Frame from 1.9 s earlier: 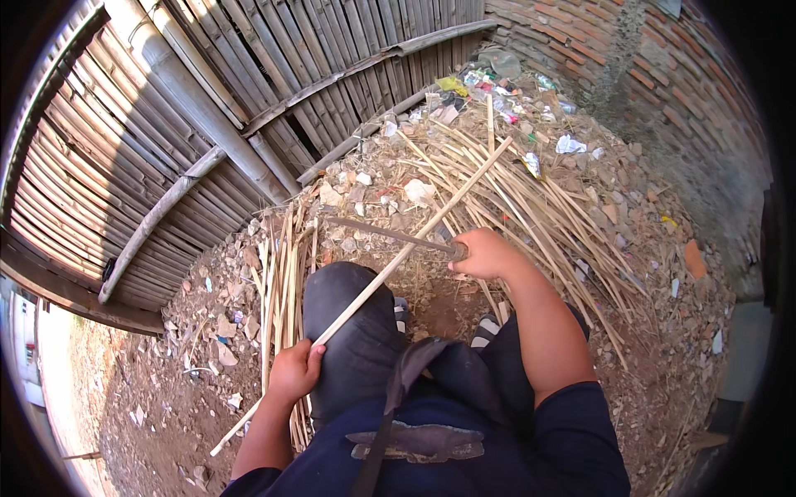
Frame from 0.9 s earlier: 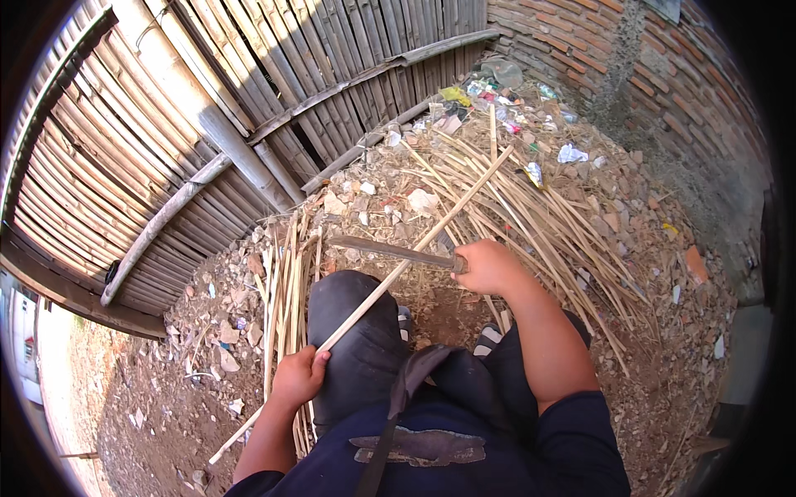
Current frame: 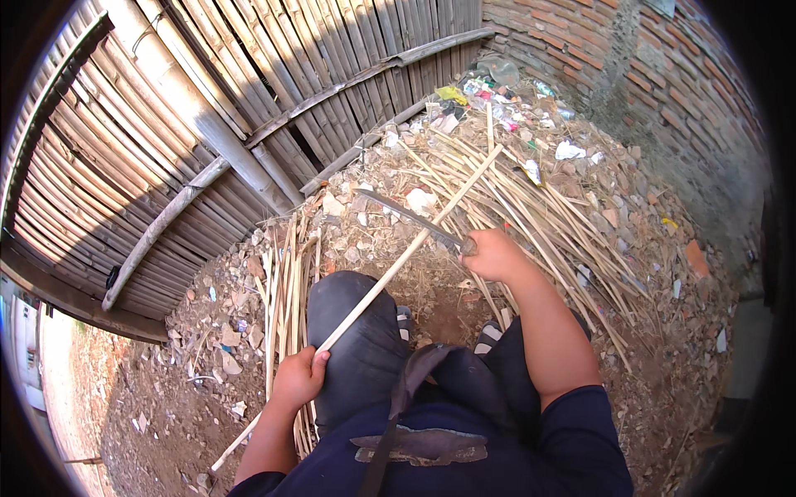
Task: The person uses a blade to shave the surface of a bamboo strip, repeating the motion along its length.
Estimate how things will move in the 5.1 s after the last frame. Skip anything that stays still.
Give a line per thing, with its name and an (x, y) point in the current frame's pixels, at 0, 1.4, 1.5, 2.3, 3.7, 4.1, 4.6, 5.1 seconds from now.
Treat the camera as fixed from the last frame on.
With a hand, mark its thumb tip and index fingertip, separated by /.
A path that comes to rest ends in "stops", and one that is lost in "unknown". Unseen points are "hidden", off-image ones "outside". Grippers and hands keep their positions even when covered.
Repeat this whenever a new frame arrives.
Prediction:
machete with dark handle: (420, 220) (408, 228) (415, 221) (422, 213) (395, 234) (422, 212) (380, 263) (410, 218)
right hand: (464, 260)/(470, 244) (457, 267)/(458, 252) (460, 257)/(464, 243) (462, 255)/(469, 243) (450, 269)/(454, 253) (461, 256)/(466, 240) (442, 282)/(446, 268) (454, 261)/(458, 246)

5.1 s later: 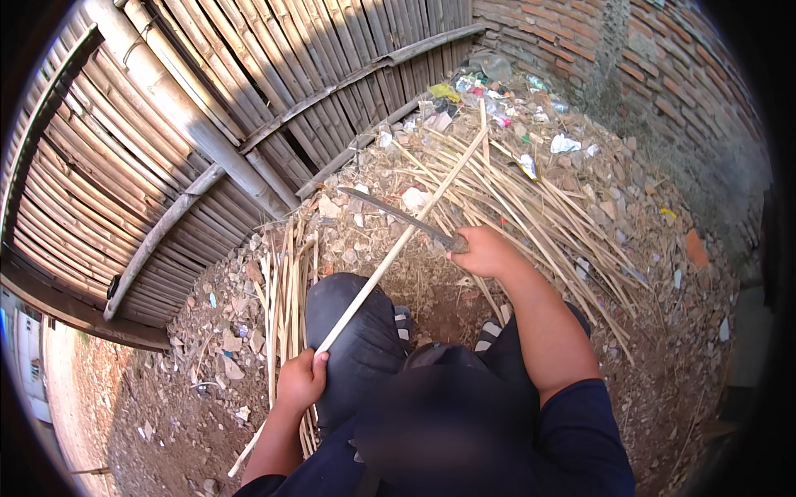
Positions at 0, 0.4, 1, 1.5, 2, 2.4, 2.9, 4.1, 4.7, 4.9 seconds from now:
machete with dark handle: (405, 217) (403, 226) (385, 248) (408, 216) (415, 214) (390, 237) (399, 226) (407, 221) (429, 201) (389, 246)
right hand: (451, 259)/(455, 244) (456, 259)/(459, 240) (446, 272)/(448, 254) (452, 257)/(459, 241) (456, 255)/(462, 242) (447, 266)/(452, 249) (449, 264)/(455, 250) (455, 259)/(462, 246) (459, 247)/(469, 234) (446, 275)/(453, 262)

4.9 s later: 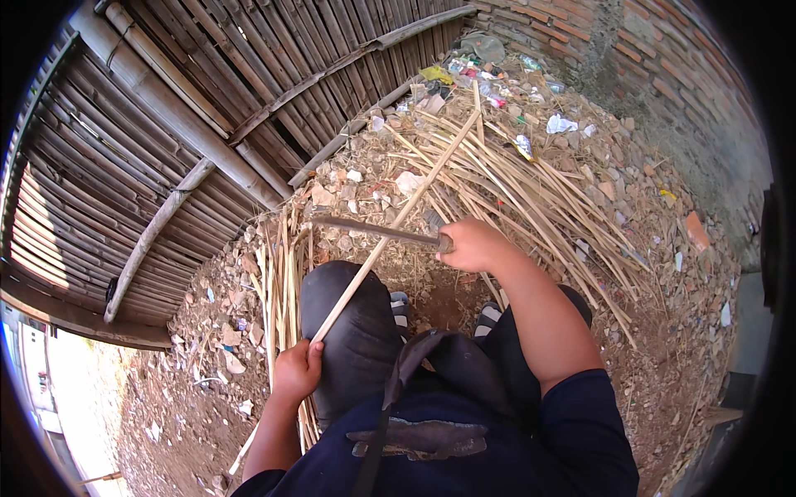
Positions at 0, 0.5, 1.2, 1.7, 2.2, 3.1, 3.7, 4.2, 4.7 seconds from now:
machete with dark handle: (383, 231) (396, 204) (396, 204) (401, 206) (377, 236) (392, 223) (379, 230) (378, 232) (399, 206)
right hand: (442, 260)/(450, 246) (446, 247)/(454, 235) (447, 244)/(452, 232) (448, 240)/(455, 226) (436, 259)/(438, 240) (447, 250)/(450, 235) (436, 259)/(439, 240) (434, 260)/(438, 244) (448, 244)/(455, 230)

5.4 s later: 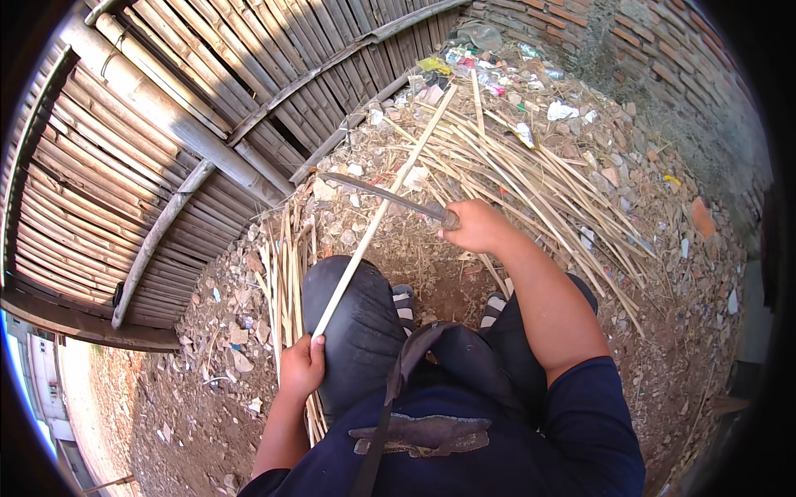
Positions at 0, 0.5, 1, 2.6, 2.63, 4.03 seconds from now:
machete with dark handle: (392, 196) (415, 186) (415, 177) (397, 200) stops
right hand: (440, 237)/(448, 216) (455, 227)/(462, 211) (454, 224)/(462, 207) (448, 234)/(456, 223) (448, 233)/(456, 222) (453, 232)/(456, 214)

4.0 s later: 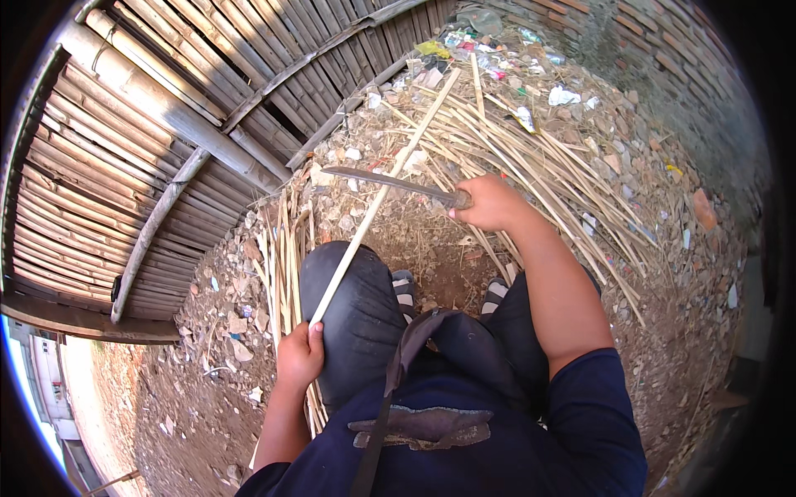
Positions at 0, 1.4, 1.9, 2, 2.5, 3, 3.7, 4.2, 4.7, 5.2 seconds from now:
long pale bamboo strip: (352, 247) (358, 241) (355, 243) (354, 241) (362, 261) (361, 258) (351, 273) (350, 268) (366, 274) (363, 274)
machete with dark handle: (398, 183) (382, 194) (370, 222) (365, 220) (380, 203) (391, 188) (369, 235) (416, 168) (374, 234) (380, 215)
left hand: (319, 324)/(313, 341) (320, 323)/(316, 339) (321, 321)/(316, 336) (321, 320)/(314, 334) (328, 331)/(314, 347) (329, 325)/(317, 342) (326, 326)/(316, 343) (315, 335)/(299, 336) (313, 350)/(306, 358) (322, 347)/(313, 357)
right hand: (453, 217)/(457, 198) (439, 213)/(458, 197) (436, 233)/(434, 220) (437, 234)/(434, 220) (443, 232)/(448, 219) (447, 219)/(453, 208) (437, 245)/(441, 227) (465, 205)/(476, 192) (442, 244)/(444, 227) (444, 234)/(446, 216)

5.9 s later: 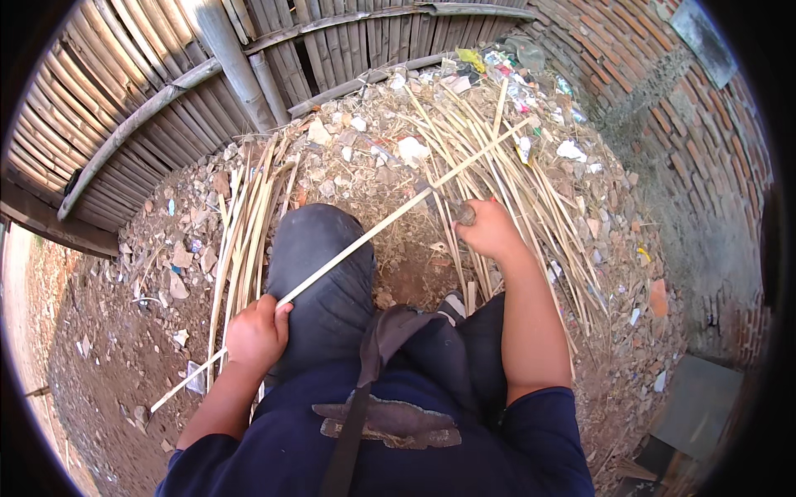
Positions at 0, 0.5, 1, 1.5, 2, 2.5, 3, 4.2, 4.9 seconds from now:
long pale bamboo strip: (345, 253) (351, 245) (360, 241) (349, 244) (352, 242) (348, 244) (350, 241) (353, 250) (349, 226)
machete with dark handle: (425, 183) (380, 203) (377, 205) (396, 191) (422, 172) (428, 171) (431, 169) (387, 207) (516, 137)
left hand: (287, 305)/(271, 315) (287, 304)/(270, 313) (285, 304)/(269, 313) (288, 300)/(271, 309) (288, 297)/(271, 307) (284, 296)/(268, 306) (286, 292)/(270, 301) (286, 294)/(269, 303) (276, 289)/(261, 304)
right hand: (455, 226)/(464, 219) (441, 238)/(450, 223) (440, 236)/(444, 221) (449, 231)/(454, 222) (460, 227)/(465, 223) (456, 229)/(461, 221) (459, 225)/(467, 211) (451, 227)/(457, 213) (497, 190)/(503, 190)

